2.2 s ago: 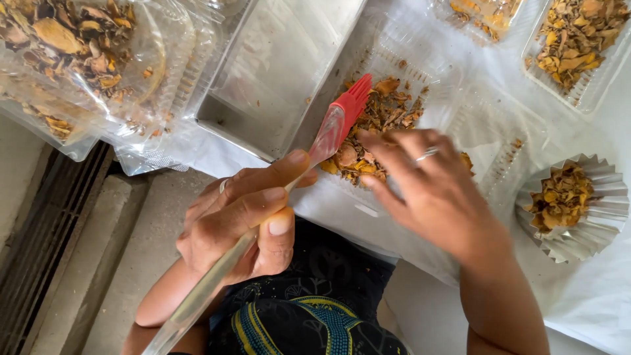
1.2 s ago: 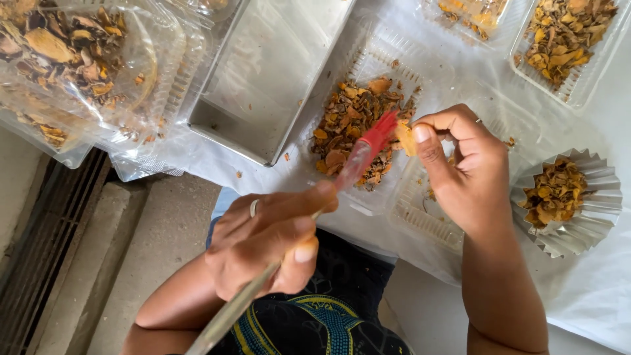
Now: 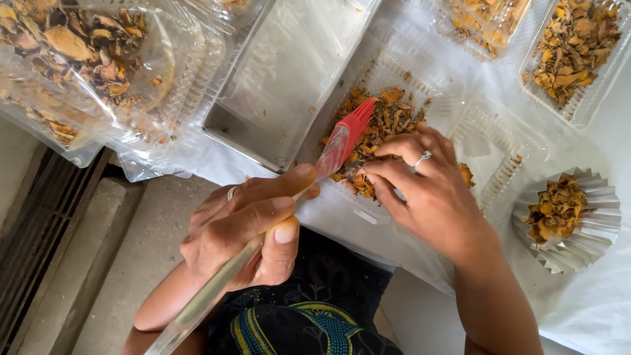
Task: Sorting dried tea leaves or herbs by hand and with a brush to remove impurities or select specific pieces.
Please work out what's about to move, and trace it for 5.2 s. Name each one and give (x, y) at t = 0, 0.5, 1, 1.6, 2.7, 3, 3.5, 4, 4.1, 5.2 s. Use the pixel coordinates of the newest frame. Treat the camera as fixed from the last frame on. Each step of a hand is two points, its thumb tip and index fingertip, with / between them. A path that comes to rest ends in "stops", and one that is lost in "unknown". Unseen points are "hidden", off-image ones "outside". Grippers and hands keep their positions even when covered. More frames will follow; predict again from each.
red silicone brush with clear handle: (268, 227) (305, 251) (283, 233) (275, 235) (269, 224) (276, 221) (297, 227) (352, 241) (357, 238) (400, 260)
open clear plastic clamshell container: (434, 148) (434, 148) (434, 148) (434, 148) (434, 148) (448, 152) (476, 169) (481, 181) stops
left hand: (290, 224)/(282, 210) (321, 253)/(315, 238) (304, 225)/(295, 216) (295, 227)/(287, 217) (278, 243)/(276, 218) (277, 248)/(269, 222) (296, 255)/(292, 229) (359, 253)/(357, 233) (363, 251)/(362, 230) (411, 266)/(403, 249)
right hand: (370, 172)/(369, 169) (429, 151)/(425, 138) (393, 182)/(423, 135) (388, 155)/(385, 149) (408, 237)/(434, 221) (418, 247)/(428, 240) (458, 267)/(467, 254) (425, 220)/(444, 164) (414, 211)/(430, 165) (497, 185)/(496, 163)

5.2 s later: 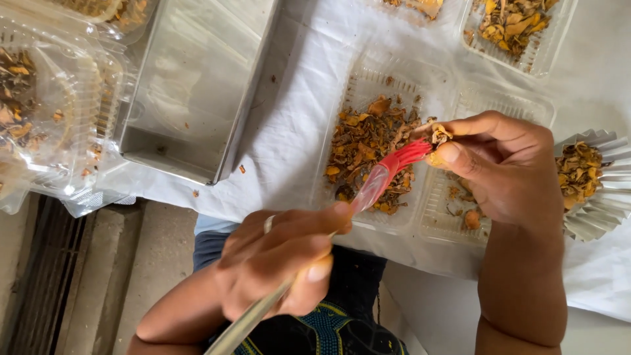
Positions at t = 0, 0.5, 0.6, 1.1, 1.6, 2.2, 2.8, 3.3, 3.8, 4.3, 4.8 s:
red silicone brush with clear handle: (312, 258) (317, 243) (303, 246) (263, 238) (232, 250) (306, 230) (284, 246) (277, 222) (237, 233) (209, 223) (220, 230)
pinch of dried herb pieces: (437, 140) (414, 153) (416, 149) (479, 168) hidden hidden hidden hidden hidden hidden hidden
dried orange herb slice: hidden hidden hidden hidden hidden (401, 144) (411, 150) (460, 162) hidden hidden hidden
left hand: (322, 262)/(316, 245) (335, 235)/(331, 218) (323, 232)/(326, 211) (294, 225)/(286, 210) (257, 243)/(252, 221) (327, 212)/(334, 207) (308, 229)/(307, 211) (298, 210)/(297, 200) (264, 222)/(256, 203) (229, 208)/(229, 190) (246, 222)/(239, 202)
right hand: (442, 156)/(441, 132) (414, 173)/(414, 148) (426, 166)/(426, 141) (487, 176)/(494, 158) (410, 114)/(399, 80) (395, 144)/(405, 149) (428, 152)/(431, 150) (471, 166)/(473, 164) (363, 193)/(377, 147) (350, 193)/(362, 149) (373, 173)/(372, 157)

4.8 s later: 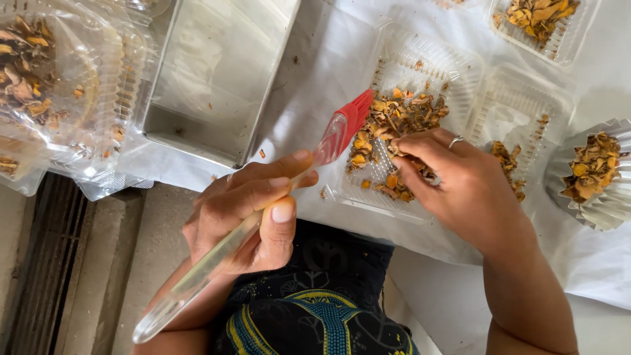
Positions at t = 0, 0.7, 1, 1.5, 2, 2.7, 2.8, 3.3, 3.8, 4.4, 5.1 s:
red silicone brush with clear handle: (260, 215) (337, 242) (287, 224) (277, 229) (274, 220) (309, 216) (304, 215) (295, 224) (278, 220) (319, 241) (292, 230)
pinch of dried herb pieces: (396, 150) (459, 136) (503, 155) hidden hidden hidden hidden hidden hidden hidden hidden
pinch of dried herb pieces: hidden hidden hidden hidden (416, 134) (486, 144) (499, 160) hidden hidden hidden hidden
pinch of dried herb pieces: hidden hidden hidden hidden hidden hidden hidden hidden (389, 139) (443, 133) (512, 125)
left hand: (286, 207)/(279, 186) (344, 252)/(343, 231) (317, 215)/(320, 192) (301, 222)/(297, 200) (301, 215)/(302, 190) (335, 205)/(333, 192) (330, 201)/(327, 185) (322, 214)/(318, 199) (308, 207)/(301, 196) (335, 239)/(333, 224) (322, 220)/(316, 202)
right hand: (399, 161)/(398, 144) (452, 142)/(462, 123) (503, 165)/(516, 147) (396, 182)/(411, 135) (423, 141)/(423, 123) (496, 154)/(502, 132) (508, 167)/(514, 149) (391, 196)/(397, 125) (403, 157)/(382, 144) (441, 147)/(446, 120) (517, 123)/(526, 116)

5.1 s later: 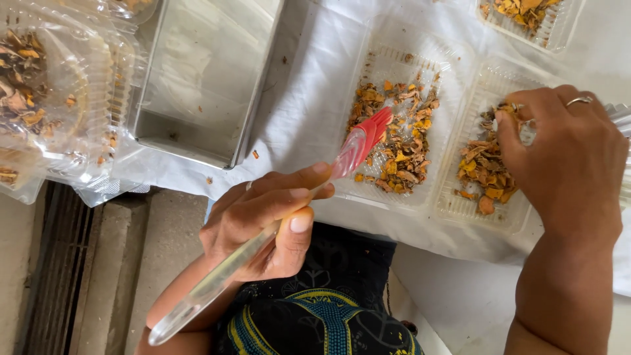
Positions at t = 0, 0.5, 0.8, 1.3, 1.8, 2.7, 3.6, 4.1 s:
red silicone brush with clear handle: (276, 227) (241, 231) (250, 220) (313, 210) (281, 191) (268, 205) (274, 209) (326, 207)
pinch of dried herb pieces: hidden hidden hidden (439, 103) (524, 115) hidden hidden hidden
pinch of dried herb pieces: hidden hidden hidden hidden hidden hidden (399, 147) (446, 114)
left hand: (305, 215)/(298, 198) (267, 221)/(261, 201) (276, 211)/(271, 194) (334, 205)/(335, 183) (301, 183)/(299, 168) (291, 192)/(289, 174) (298, 196)/(296, 179) (338, 206)/(336, 192)
right hand: (508, 113)/(517, 105) (355, 167)/(377, 99) (381, 134)/(378, 122) (442, 109)/(444, 85) (535, 119)/(543, 99) (399, 197)/(417, 94) (405, 161)/(399, 147) (454, 120)/(453, 98)

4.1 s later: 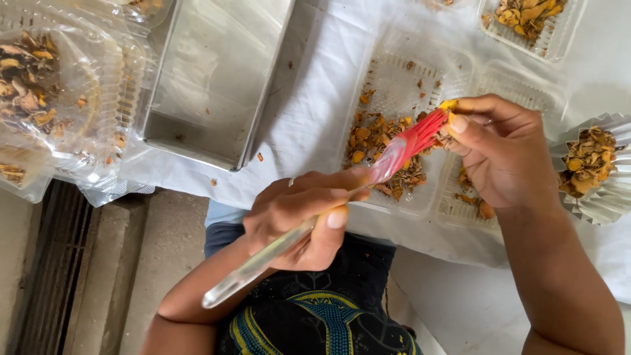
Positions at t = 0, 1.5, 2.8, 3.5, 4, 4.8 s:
red silicone brush with clear handle: (330, 209) (255, 225) (271, 229) (336, 233) (345, 243) (303, 235)
pinch of dried herb pieces: hidden hidden (393, 156) (420, 148) (423, 144) (429, 138)
left hand: (342, 208)/(340, 194) (264, 236)/(256, 216) (285, 228)/(287, 211) (350, 221)/(350, 209) (355, 242)/(359, 228) (325, 230)/(327, 209)
right hand: (455, 127)/(453, 105) (350, 181)/(378, 121) (402, 170)/(395, 153) (415, 159)/(408, 140) (414, 156)/(413, 142) (445, 145)/(439, 118)

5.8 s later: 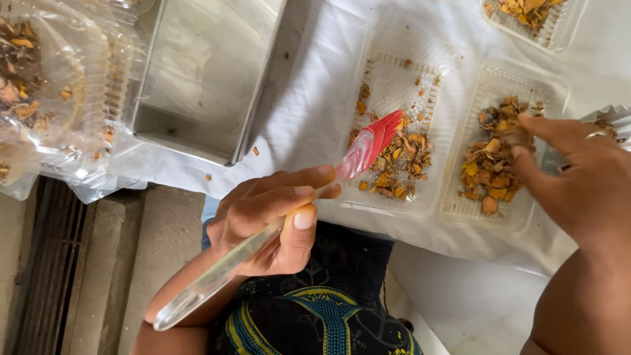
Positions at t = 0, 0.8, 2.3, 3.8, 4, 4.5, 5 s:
red silicone brush with clear handle: (284, 219) (264, 210) (267, 218) (295, 222) (288, 221) (296, 217) (349, 196)
pinch of dried herb pieces: hidden hidden (392, 146) (446, 115) (487, 112) (511, 134) (507, 135)
left hand: (307, 213)/(304, 195) (281, 207)/(277, 182) (283, 212)/(285, 190) (317, 214)/(311, 199) (312, 213)/(306, 198) (322, 207)/(324, 191) (385, 194)/(379, 203)
right hand: (521, 146)/(526, 115) (370, 186)/(401, 143) (398, 168)/(391, 151) (457, 120)/(463, 102) (500, 116)/(503, 100) (528, 138)/(526, 126) (537, 148)/(513, 133)

